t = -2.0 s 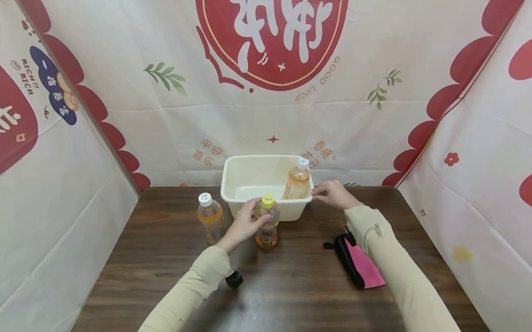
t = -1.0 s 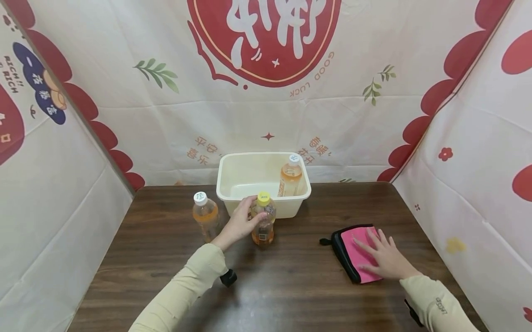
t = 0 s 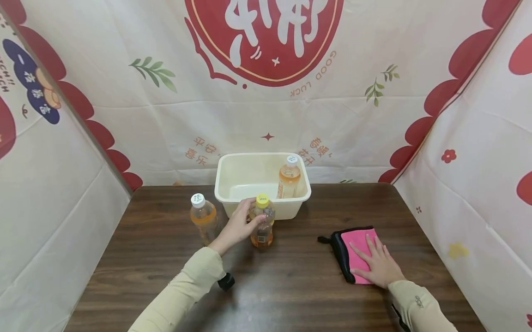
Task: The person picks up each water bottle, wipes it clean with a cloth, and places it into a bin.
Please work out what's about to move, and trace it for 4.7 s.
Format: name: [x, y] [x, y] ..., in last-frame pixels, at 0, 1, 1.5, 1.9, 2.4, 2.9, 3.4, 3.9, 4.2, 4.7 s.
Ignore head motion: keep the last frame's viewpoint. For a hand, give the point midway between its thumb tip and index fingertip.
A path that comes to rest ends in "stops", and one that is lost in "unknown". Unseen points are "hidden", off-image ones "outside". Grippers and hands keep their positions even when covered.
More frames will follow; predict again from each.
pink and black cloth: [357, 255] [360, 240] [327, 218] [281, 209] [273, 211] [275, 224] [272, 243] [269, 218] [272, 226] [271, 245]
right hand: [359, 255] [370, 243] [337, 220] [292, 211] [283, 214] [284, 225] [280, 241] [280, 222] [281, 228] [278, 244]

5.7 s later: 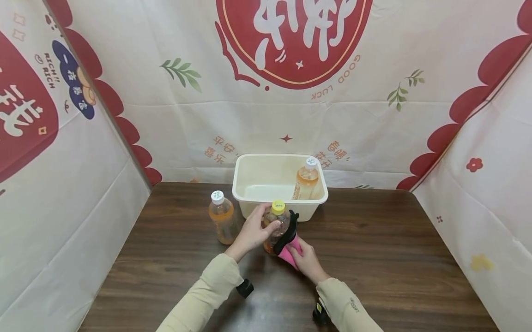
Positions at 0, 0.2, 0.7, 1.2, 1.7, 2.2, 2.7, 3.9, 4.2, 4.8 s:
pink and black cloth: [288, 241] [288, 244] [300, 232] [290, 221] [289, 243] [289, 246] [291, 225] [290, 221] [291, 232] [288, 249]
right hand: [295, 244] [294, 246] [307, 236] [296, 224] [295, 243] [297, 245] [299, 229] [299, 224] [298, 235] [294, 248]

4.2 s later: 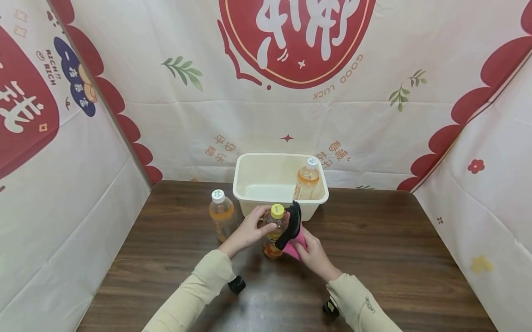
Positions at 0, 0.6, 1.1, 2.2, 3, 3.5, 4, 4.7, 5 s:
pink and black cloth: [292, 231] [288, 249] [299, 232] [290, 229] [290, 238] [289, 226] [288, 251] [288, 220] [290, 239]
right hand: [299, 235] [295, 248] [306, 235] [296, 235] [297, 239] [297, 229] [292, 248] [297, 227] [296, 239]

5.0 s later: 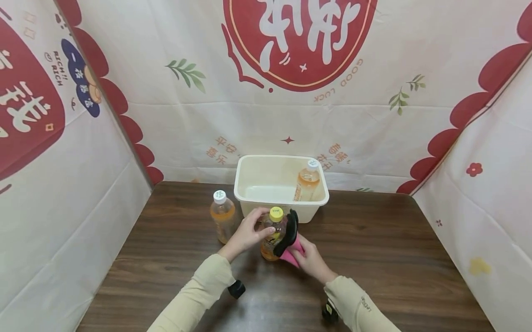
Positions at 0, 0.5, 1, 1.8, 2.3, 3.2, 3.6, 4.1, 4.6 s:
pink and black cloth: [290, 240] [287, 255] [298, 223] [291, 226] [288, 252] [292, 229] [289, 253] [294, 228] [292, 236]
right hand: [296, 240] [293, 254] [304, 230] [300, 233] [295, 255] [299, 236] [293, 253] [303, 233] [299, 242]

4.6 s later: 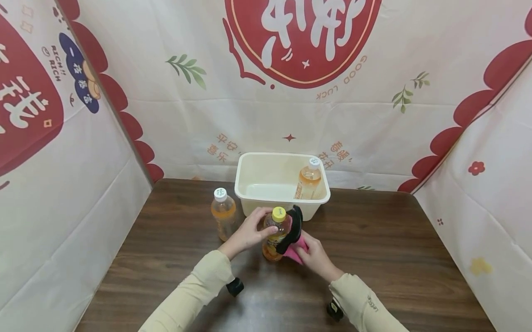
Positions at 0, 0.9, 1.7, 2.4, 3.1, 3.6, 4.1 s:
yellow-capped plastic bottle: [275, 235] [276, 236] [276, 235] [277, 235] [280, 231] [283, 169] [285, 172]
pink and black cloth: [293, 235] [323, 247] [329, 259] stops
left hand: [286, 220] [286, 220] [285, 219] [286, 219] [289, 210] [288, 151] [295, 153]
right hand: [300, 240] [335, 250] [332, 258] [331, 200] stops

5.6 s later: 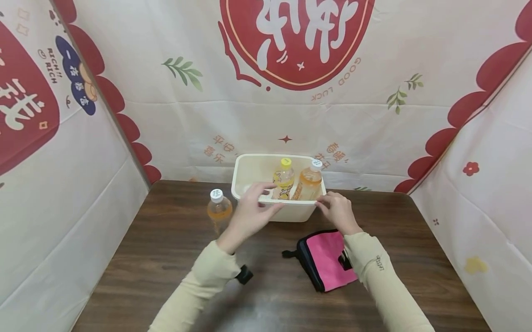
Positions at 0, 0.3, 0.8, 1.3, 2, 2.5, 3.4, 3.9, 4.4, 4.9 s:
pink and black cloth: [327, 260] [327, 260] [327, 260] [327, 260] [327, 260] [325, 260] [326, 257] [327, 254] [314, 249] [251, 216]
left hand: [287, 194] [231, 187] [222, 203] [225, 204] stops
right hand: [325, 202] [324, 202] [324, 202] [324, 202] [331, 225] [326, 259] [326, 254] [329, 252] [320, 248] [261, 218]

